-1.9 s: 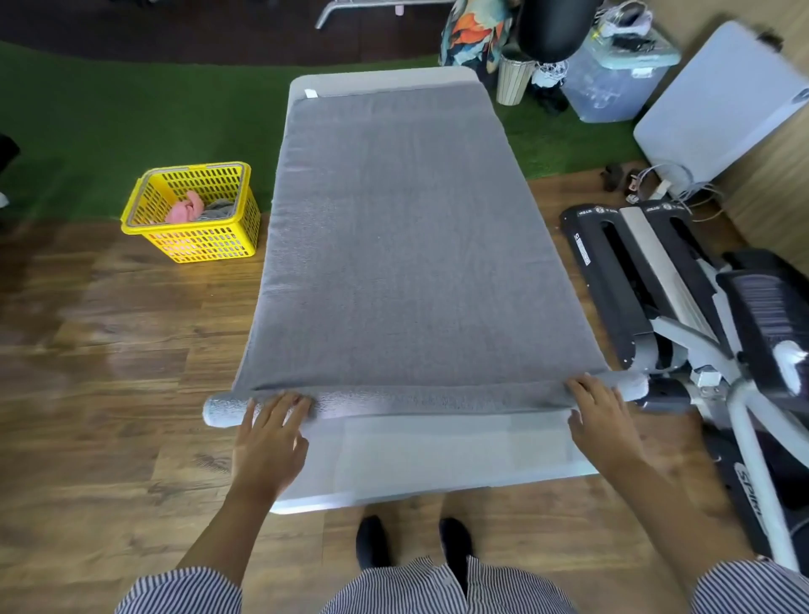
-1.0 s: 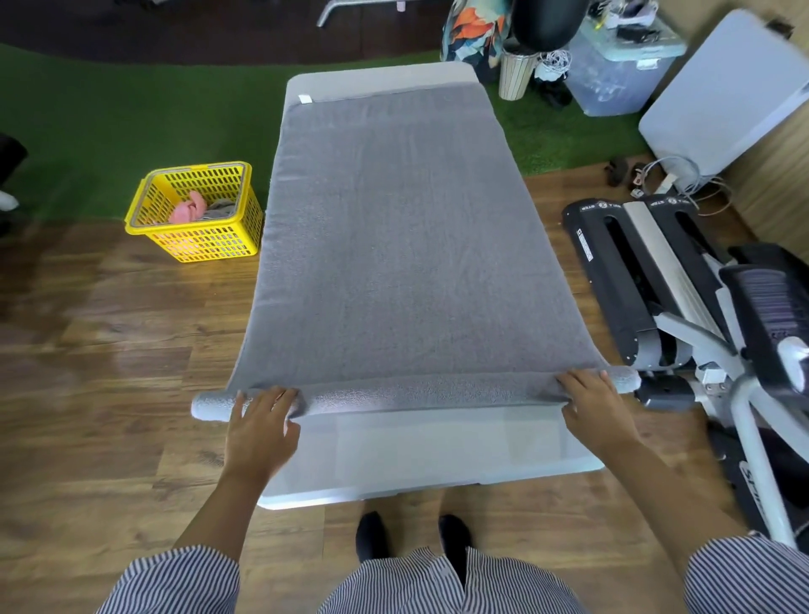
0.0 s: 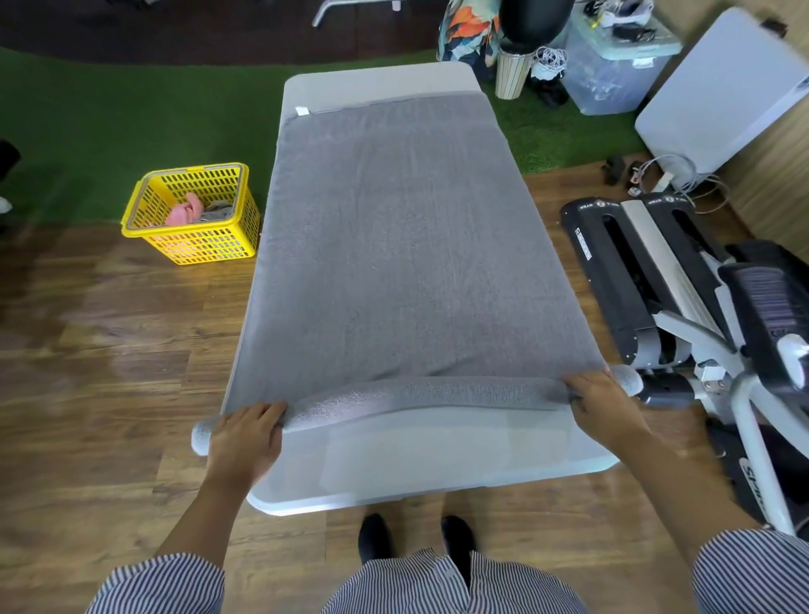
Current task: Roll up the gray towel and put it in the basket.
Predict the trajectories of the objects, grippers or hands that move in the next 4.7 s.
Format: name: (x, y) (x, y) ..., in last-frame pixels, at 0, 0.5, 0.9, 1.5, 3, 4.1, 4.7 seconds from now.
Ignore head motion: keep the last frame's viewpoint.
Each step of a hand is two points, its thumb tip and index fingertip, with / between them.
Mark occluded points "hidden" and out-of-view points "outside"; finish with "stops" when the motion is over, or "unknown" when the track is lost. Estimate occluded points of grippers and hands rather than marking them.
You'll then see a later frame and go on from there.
gray towel: (401, 268) (400, 274) (400, 275) (401, 282) (406, 275) (412, 287) (411, 293)
left hand: (271, 427)/(276, 423) (248, 438)/(250, 430) (249, 435)/(260, 410) (257, 435)/(268, 412) (295, 415)/(300, 403) (290, 410)/(301, 392) (306, 427)/(311, 409)
right hand: (587, 403)/(566, 391) (588, 406)/(583, 399) (601, 411)/(583, 397) (596, 414)/(585, 408) (575, 397)/(566, 386) (584, 397)/(576, 389) (576, 402)/(573, 399)

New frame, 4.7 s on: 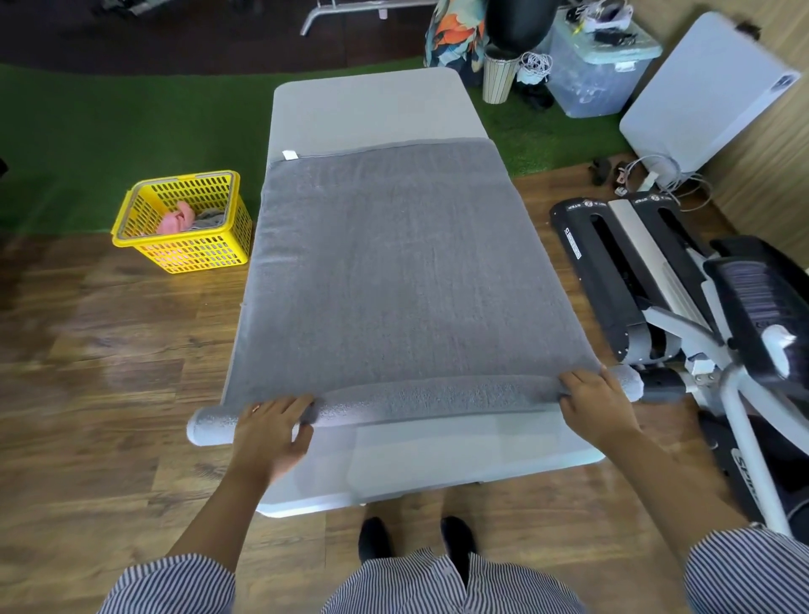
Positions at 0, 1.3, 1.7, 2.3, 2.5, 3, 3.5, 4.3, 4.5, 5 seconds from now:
gray towel: (404, 292) (403, 296) (403, 307) (403, 299) (404, 308) (406, 304) (407, 306) (407, 309) stops
left hand: (303, 428)/(308, 410) (276, 430)/(273, 408) (268, 426)/(268, 416) (282, 435)/(286, 413) (280, 424)/(283, 408) (284, 431)/(286, 412) (280, 419)/(281, 395) (290, 414)/(288, 395) (287, 427)/(289, 400) (292, 412)/(292, 387)
right hand: (568, 395)/(566, 393) (567, 404)/(560, 373) (568, 392)/(562, 384) (563, 400)/(560, 384) (565, 395)/(564, 386) (563, 404)/(556, 377) (567, 390)/(560, 367) (566, 392)/(557, 360) (569, 393)/(557, 365) (565, 383)/(556, 355)

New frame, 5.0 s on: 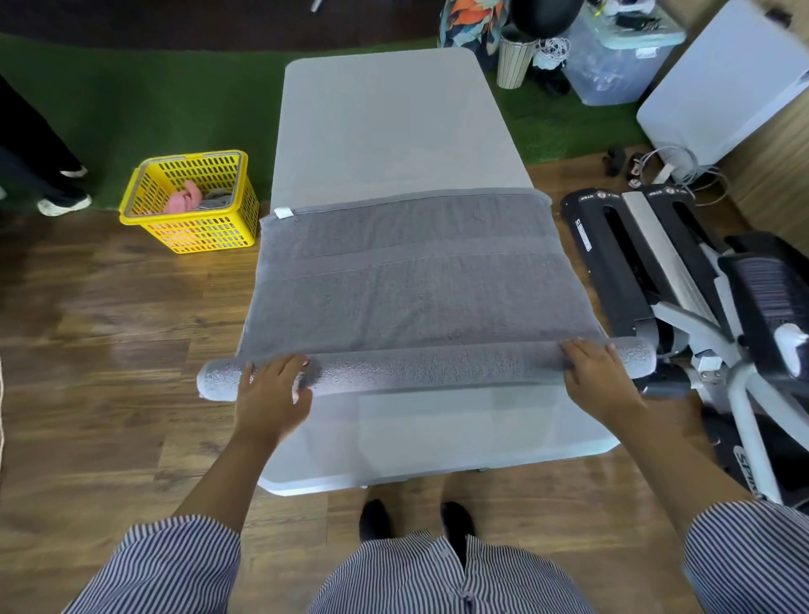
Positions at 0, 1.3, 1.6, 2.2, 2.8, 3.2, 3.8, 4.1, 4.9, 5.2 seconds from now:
gray towel: (421, 299) (424, 322) (423, 318) (421, 325) (424, 338) (423, 332) (424, 336) (424, 336) (423, 347) (426, 359)
left hand: (301, 393)/(301, 368) (293, 402)/(300, 381) (301, 414)/(310, 373) (300, 391)/(306, 367) (309, 399)/(310, 387) (310, 394)/(305, 369) (294, 393)/(296, 360) (298, 409)/(302, 369) (300, 414)/(312, 369) (300, 402)/(312, 379)
right hand: (576, 374)/(567, 346) (571, 375)/(569, 373) (568, 373)/(559, 350) (579, 364)/(561, 342) (567, 372)/(561, 364) (564, 365)/(559, 338) (573, 364)/(565, 341) (562, 374)/(557, 344) (555, 374)/(547, 346) (565, 366)/(556, 353)

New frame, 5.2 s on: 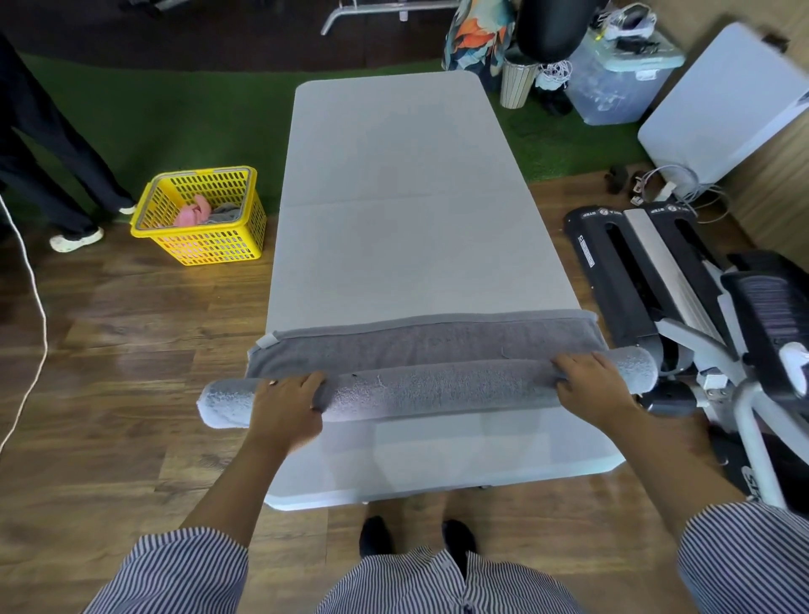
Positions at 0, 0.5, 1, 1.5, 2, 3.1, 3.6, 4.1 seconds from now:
gray towel: (429, 373) (428, 372) (429, 374) (430, 379) (429, 373) (429, 385) (429, 363) (426, 356)
left hand: (303, 415)/(316, 392) (335, 395)/(329, 378) (358, 377)/(356, 375) (357, 417)/(352, 388) (345, 398)/(335, 376) (318, 413)/(321, 386) (319, 400)/(322, 354) (287, 366)/(313, 334)
right hand: (567, 382)/(558, 370) (549, 397)/(547, 367) (548, 393)/(549, 377) (549, 378)/(545, 365) (561, 373)/(553, 359) (559, 393)/(552, 370) (554, 366)/(546, 339) (543, 355)/(528, 335)

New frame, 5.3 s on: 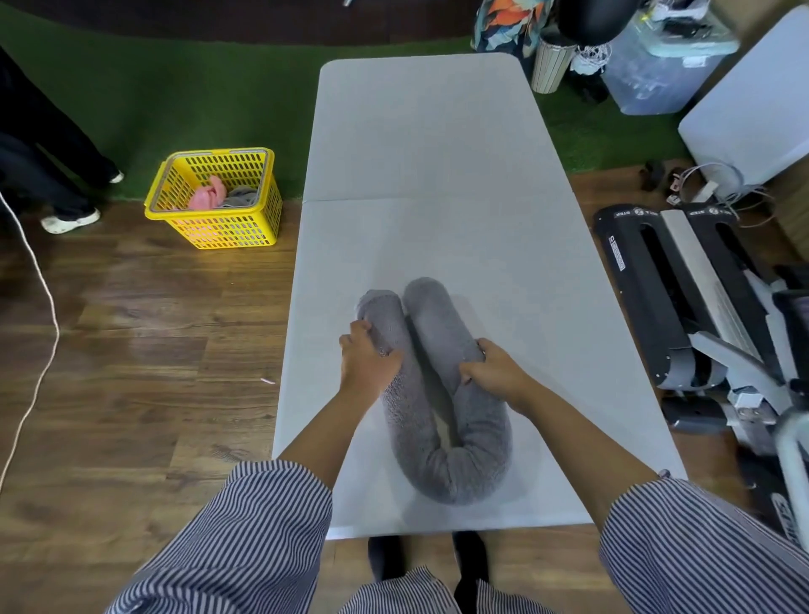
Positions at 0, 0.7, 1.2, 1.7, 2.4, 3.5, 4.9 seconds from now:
gray towel: (436, 399) (434, 395) (438, 397) (440, 392) (438, 409) (450, 409) (413, 423)
left hand: (398, 348)/(372, 322) (375, 388)/(417, 311) (393, 435)/(408, 380) (377, 445)/(386, 393) (379, 464)/(388, 366) (390, 458)/(396, 415) (389, 478)/(367, 388)
right hand: (462, 377)/(464, 356) (455, 376)/(427, 345) (456, 409)/(477, 337) (493, 443)/(495, 349) (506, 450)/(512, 379) (511, 444)/(498, 364) (462, 443)/(434, 372)

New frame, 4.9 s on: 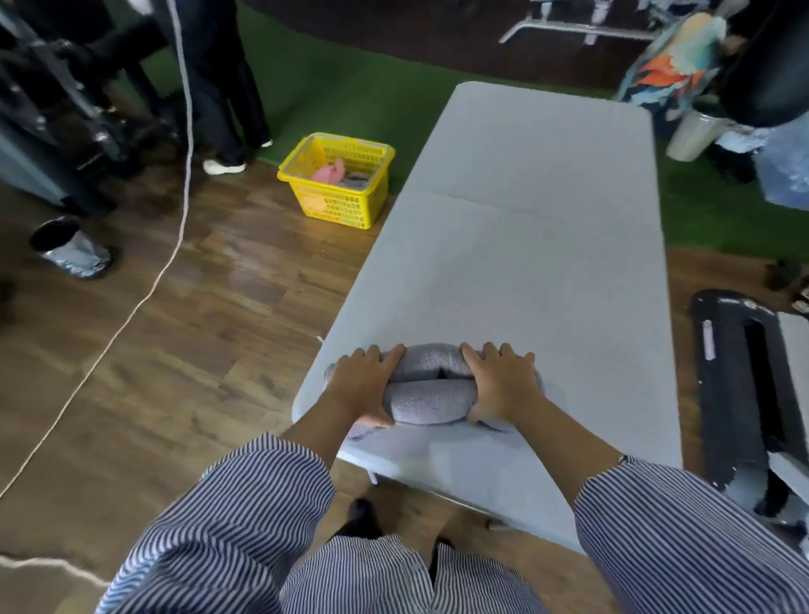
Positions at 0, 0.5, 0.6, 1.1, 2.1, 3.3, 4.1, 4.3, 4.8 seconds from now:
gray towel: (430, 384) (292, 347) (249, 337) (184, 284) (246, 128) (333, 113) (358, 174) (353, 167) (346, 153)
left hand: (393, 421)/(401, 341) (260, 386)/(240, 328) (217, 376)/(196, 322) (148, 306)/(144, 257) (224, 135)/(235, 110) (313, 122)/(321, 112) (345, 181)/(347, 163) (345, 178)/(347, 167) (339, 166)/(339, 169)
right hand: (466, 417)/(463, 349) (331, 363)/(328, 308) (290, 354)/(292, 300) (199, 298)/(224, 258) (250, 139)/(280, 133) (338, 121)/(354, 116) (362, 180)/(370, 168) (359, 177)/(366, 165) (360, 175)/(361, 170)

